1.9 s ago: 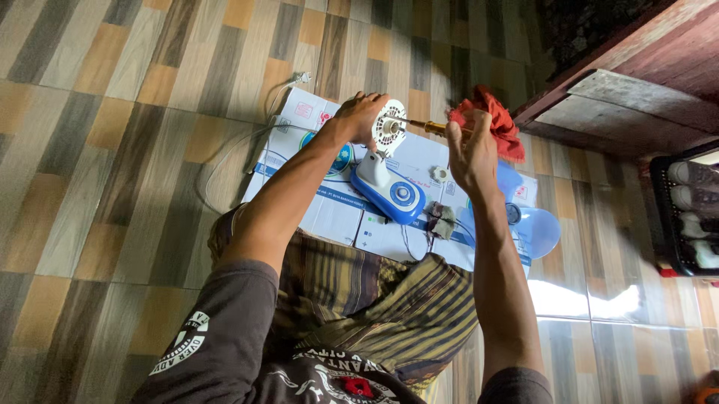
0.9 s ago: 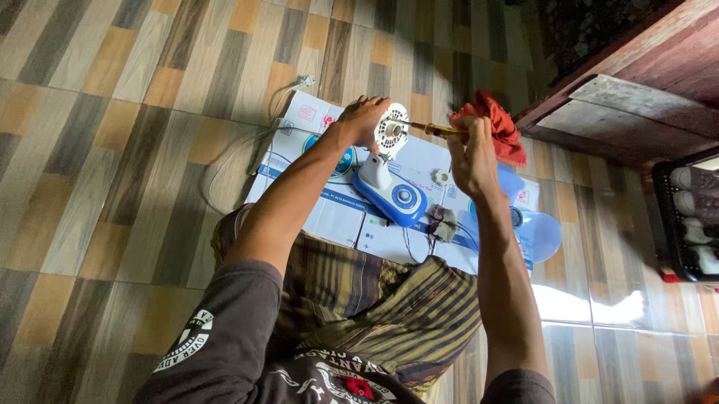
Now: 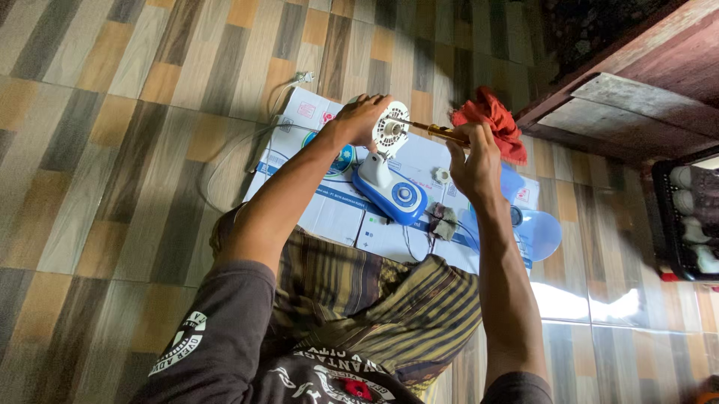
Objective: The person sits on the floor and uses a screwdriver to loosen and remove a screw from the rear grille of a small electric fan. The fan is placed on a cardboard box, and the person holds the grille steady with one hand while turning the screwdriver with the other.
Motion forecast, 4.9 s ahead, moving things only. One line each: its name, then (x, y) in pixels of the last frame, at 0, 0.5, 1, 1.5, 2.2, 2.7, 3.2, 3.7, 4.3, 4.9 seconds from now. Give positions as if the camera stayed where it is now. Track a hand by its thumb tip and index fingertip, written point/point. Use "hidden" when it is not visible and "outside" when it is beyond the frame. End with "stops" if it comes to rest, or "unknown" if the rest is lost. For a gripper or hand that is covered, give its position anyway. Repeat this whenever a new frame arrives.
right hand: (452, 143)/(459, 133) (455, 130)/(467, 124) (462, 128)/(465, 125) (448, 142)/(456, 133) (446, 140)/(456, 132) (453, 138)/(466, 129) (456, 133)/(462, 134) (451, 146)/(461, 132) (450, 140)/(467, 125) (455, 133)/(470, 133)

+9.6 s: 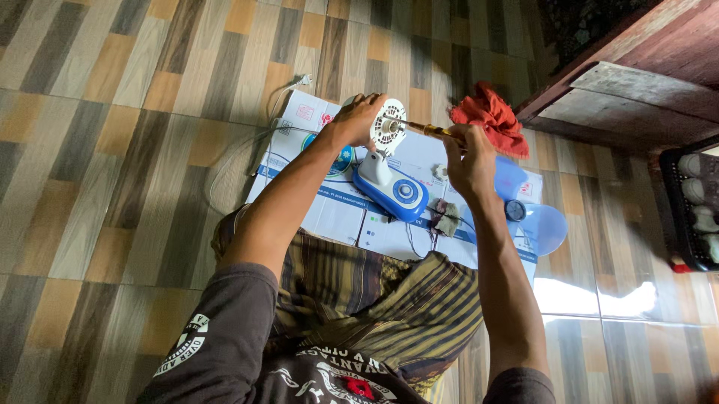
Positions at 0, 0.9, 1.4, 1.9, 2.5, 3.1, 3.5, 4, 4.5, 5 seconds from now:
right hand: (446, 137)/(455, 130) (445, 128)/(450, 122) (444, 132)/(450, 126) (446, 134)/(450, 127) (446, 144)/(447, 137) (441, 129)/(446, 122) (445, 133)/(448, 121) (454, 120)/(467, 118) (448, 122)/(462, 122) (442, 135)/(454, 121)

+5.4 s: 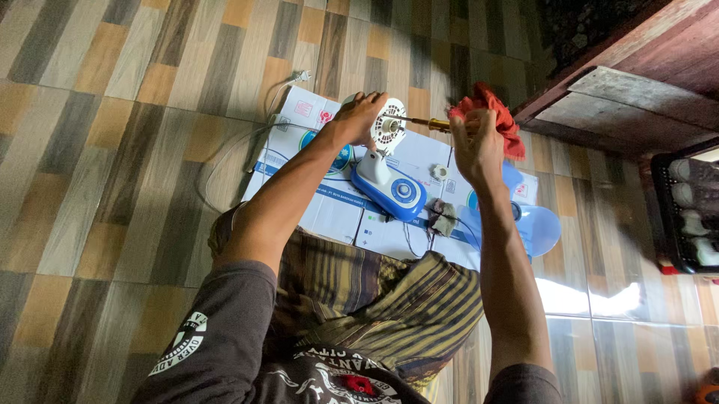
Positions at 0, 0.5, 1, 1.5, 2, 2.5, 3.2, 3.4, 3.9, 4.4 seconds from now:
right hand: (456, 118)/(470, 118) (453, 114)/(463, 122) (442, 129)/(456, 123) (445, 123)/(459, 117) (444, 127)/(458, 120) (444, 126)/(459, 120) (439, 130)/(452, 123) (443, 130)/(456, 123) (451, 122)/(459, 119) (453, 137)/(463, 131)

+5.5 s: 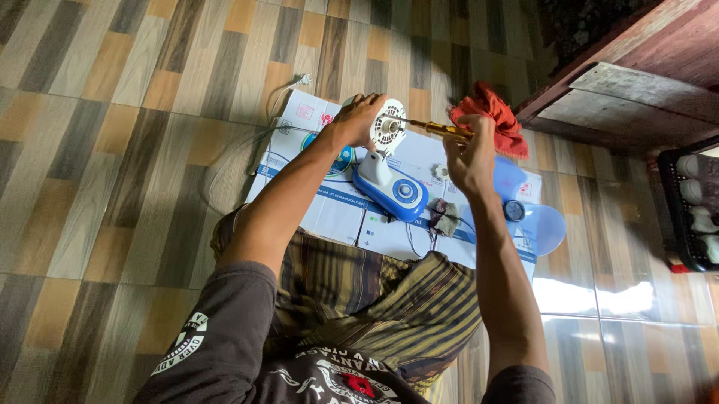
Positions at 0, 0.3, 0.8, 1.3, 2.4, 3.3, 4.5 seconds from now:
right hand: (450, 135)/(463, 120) (452, 127)/(461, 134) (449, 134)/(454, 136) (447, 134)/(452, 136) (441, 122)/(460, 108) (445, 125)/(457, 105) (452, 120)/(461, 118)

